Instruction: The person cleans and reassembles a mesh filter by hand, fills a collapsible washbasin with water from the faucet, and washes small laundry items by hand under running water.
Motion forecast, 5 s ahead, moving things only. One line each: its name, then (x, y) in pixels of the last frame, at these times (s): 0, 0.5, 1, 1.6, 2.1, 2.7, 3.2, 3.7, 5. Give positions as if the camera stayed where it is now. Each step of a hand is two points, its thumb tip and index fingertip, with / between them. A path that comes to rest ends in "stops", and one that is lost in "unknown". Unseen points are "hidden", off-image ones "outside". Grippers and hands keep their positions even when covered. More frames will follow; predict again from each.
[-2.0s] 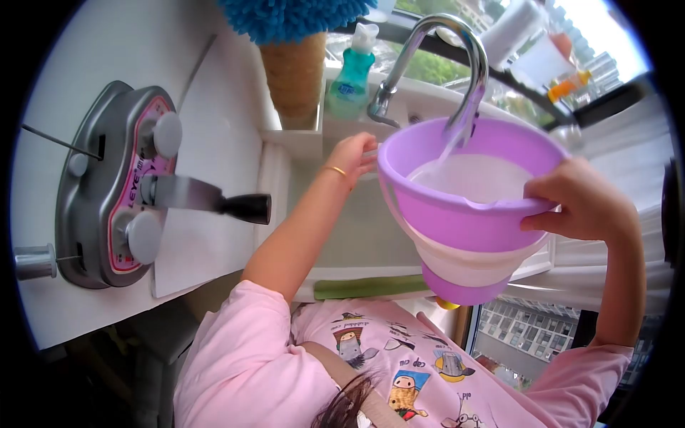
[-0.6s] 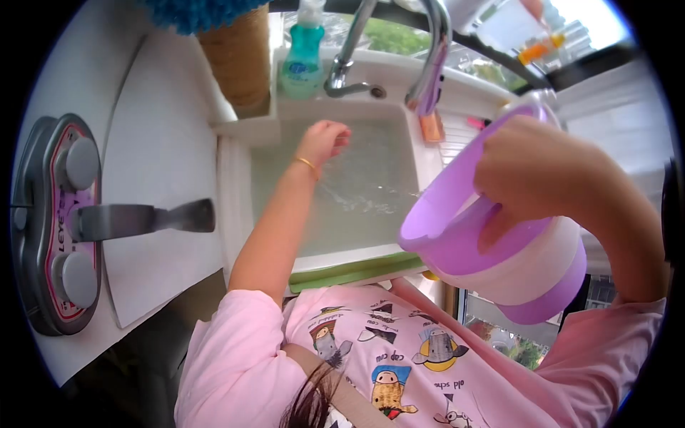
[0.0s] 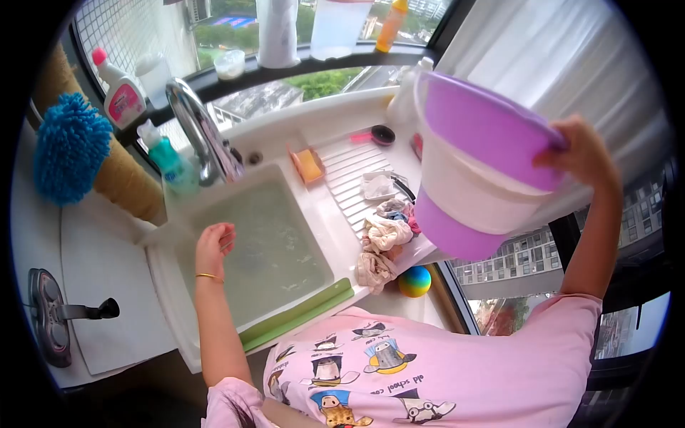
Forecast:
purple and white collapsible bucket: (482, 166) (490, 166) (485, 172) (466, 152) (461, 158) stops
chrome faucet spout: (193, 118) (193, 118) (193, 118) (207, 114) (176, 143) stops
cream white cloth: (385, 232) (385, 232) (385, 232) (385, 232) (385, 232) (356, 216) (230, 234) (226, 234) (228, 227)
left hand: (221, 226)/(225, 225) (262, 223)/(265, 222) (268, 226)/(271, 225) (249, 149)/(224, 148) (211, 209)/(196, 179) (212, 200)/(201, 185) (211, 225)/(203, 224) (181, 218)/(169, 215) (211, 230)/(210, 226)
right hand: (533, 164)/(536, 151) (514, 182)/(523, 182) (509, 186)/(519, 182) (485, 181)/(492, 169) (405, 216)/(405, 211) (352, 196)/(355, 197) (222, 209)/(220, 203) (241, 232)/(236, 228) (224, 230)/(217, 206)

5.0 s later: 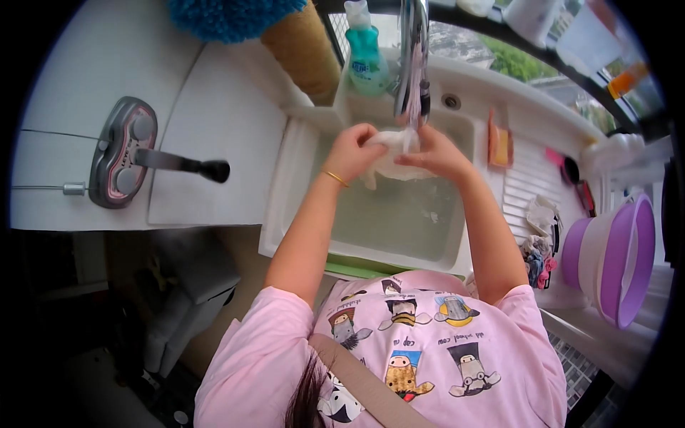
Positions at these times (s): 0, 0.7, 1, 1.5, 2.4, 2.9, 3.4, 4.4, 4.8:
cream white cloth: (396, 153) (379, 158) (411, 162) (395, 165) (395, 162) (406, 178) (409, 165) (435, 190) (662, 242)
left hand: (382, 148)/(383, 143) (365, 138)/(377, 146) (386, 145)/(398, 147) (387, 139)/(385, 142) (385, 141)/(399, 147) (394, 151)/(402, 158) (400, 150)/(411, 154) (437, 207)/(433, 180) (387, 175)/(391, 180)
right hand: (399, 159)/(402, 129) (383, 151)/(388, 155) (364, 182)/(377, 179) (407, 161)/(396, 163) (389, 173)/(393, 160) (400, 144)/(391, 143) (408, 145)/(387, 143) (447, 173)/(442, 173) unknown

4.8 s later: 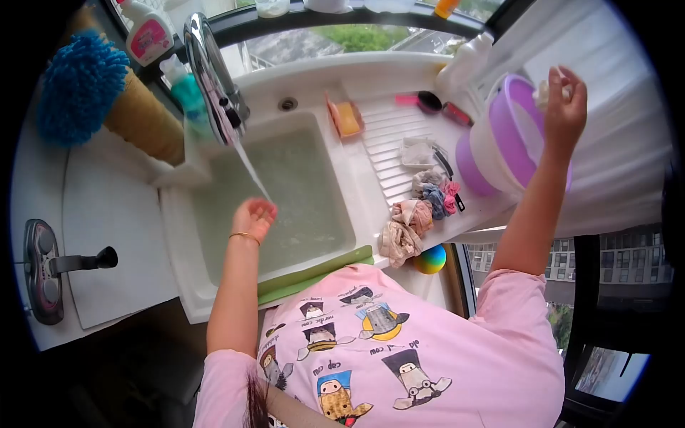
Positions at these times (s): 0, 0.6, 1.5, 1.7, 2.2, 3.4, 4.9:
peach cloth: (416, 214) (416, 214) (251, 187) (253, 173) (273, 176) (251, 170) (272, 168)
blue cloth: (433, 199) (433, 199) (433, 199) (433, 199) (433, 199) (269, 158) (289, 185)
left hand: (255, 197)/(260, 199) (259, 190)/(262, 191) (237, 183)/(244, 183) (252, 177)/(254, 172) (251, 170)/(249, 168) (243, 159)/(246, 150) (246, 174)/(256, 166)
right hand: (554, 70)/(559, 71) (411, 186)/(411, 175) (257, 156)/(260, 154) (255, 159)/(256, 161) (288, 163)/(287, 156) (254, 144)/(256, 139) (283, 132)/(278, 131)

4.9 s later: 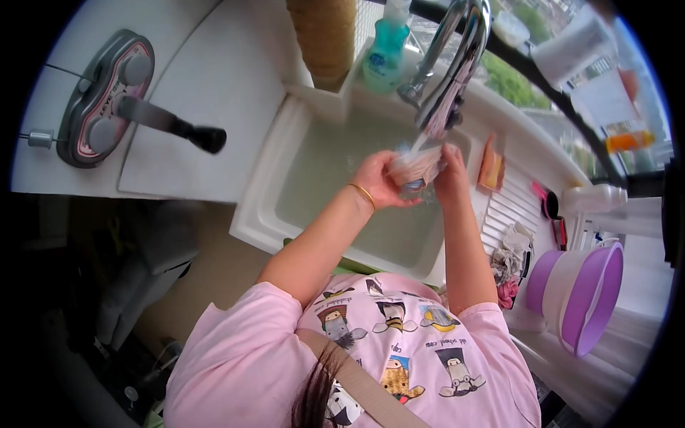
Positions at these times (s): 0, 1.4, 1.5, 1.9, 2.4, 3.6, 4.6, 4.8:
blue cloth: (414, 188) (418, 196) (460, 203) (626, 303) hidden hidden hidden hidden
bright pink cloth: (506, 291) (506, 291) (506, 291) (506, 291) (514, 287) (406, 178) (405, 174) (397, 191)
gray cloth: (505, 264) (505, 264) (505, 264) (505, 264) (505, 264) (376, 149) (386, 141) (397, 147)
left hand: (398, 157)/(410, 157) (422, 209)/(417, 173) (424, 210)/(413, 179) (388, 163)/(393, 165) (385, 168)/(390, 170) (368, 136)/(370, 140) (405, 143)/(396, 137) (414, 152)/(404, 140)
right hand: (450, 148)/(445, 142) (433, 168)/(427, 169) (473, 184)/(468, 183) (631, 292)/(638, 290) (520, 291)/(524, 290) (412, 166)/(414, 169) (407, 150)/(404, 132) (400, 164)/(396, 146)

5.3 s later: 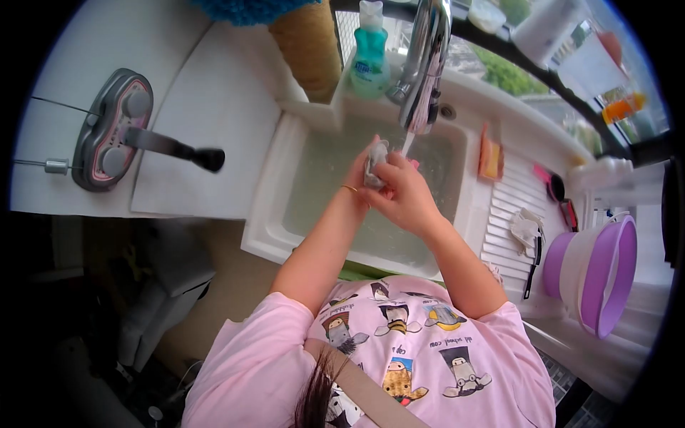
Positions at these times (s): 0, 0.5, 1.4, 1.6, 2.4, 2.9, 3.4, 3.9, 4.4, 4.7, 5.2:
bright pink cloth: (411, 168) (422, 192) (420, 179) hidden hidden hidden hidden hidden hidden hidden hidden
gray cloth: (376, 166) (405, 174) (403, 167) (400, 164) (567, 209) hidden hidden hidden hidden hidden hidden
pale pink-beige garment: (479, 289) (479, 289) (479, 289) (479, 289) (479, 289) (479, 289) (478, 292) (486, 195) (382, 153) (392, 154) (400, 169)
left hand: (377, 138)/(393, 152) (396, 146)/(410, 155) (410, 165)/(414, 160) (420, 184)/(407, 160) (385, 171)/(386, 174) (391, 168)/(394, 172) (391, 165)/(395, 171) (397, 162)/(403, 165) (347, 141)/(341, 133) (367, 155)/(362, 144) (394, 155)/(397, 130)
right hand: (371, 192)/(378, 178) (419, 147)/(416, 145) (405, 144)/(394, 138) (390, 142)/(390, 147) (590, 192)/(587, 191) (500, 302)/(507, 298) (501, 299)/(508, 293) (506, 196)/(505, 186) (419, 142)/(416, 130) (438, 132)/(440, 125) (405, 148)/(397, 139)

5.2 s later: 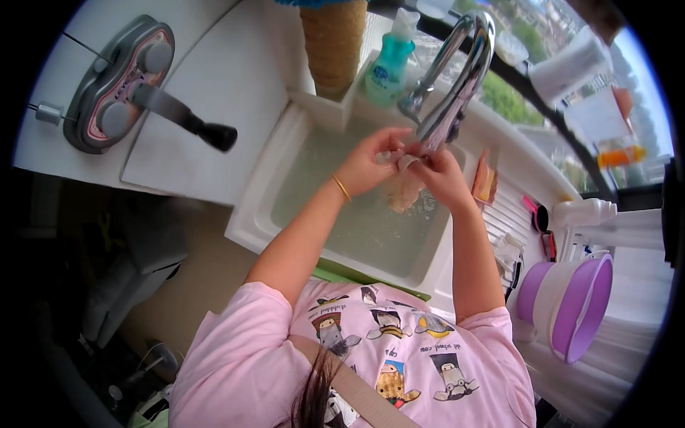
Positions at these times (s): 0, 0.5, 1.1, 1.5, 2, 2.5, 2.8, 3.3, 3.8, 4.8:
pale pink-beige garment: (405, 180) (401, 169) (392, 184) (394, 175) (392, 192) (400, 179) (395, 165) (405, 177) (403, 145) (408, 163)
left hand: (403, 165)/(410, 142) (382, 146)/(388, 157) (379, 162)/(393, 167) (386, 156)/(395, 162) (393, 162)/(399, 171) (399, 191)/(389, 170) (407, 183)/(402, 188) (420, 168)/(425, 172) (404, 131)/(408, 135) (411, 150)/(421, 153)
right hand: (415, 161)/(408, 151) (419, 152)/(409, 151) (407, 162)/(414, 162) (400, 180)/(401, 170) (397, 158)/(385, 158) (389, 151)/(386, 149) (391, 155)/(398, 148) (419, 169)/(416, 167) (432, 131)/(427, 131) (443, 114)/(434, 108)

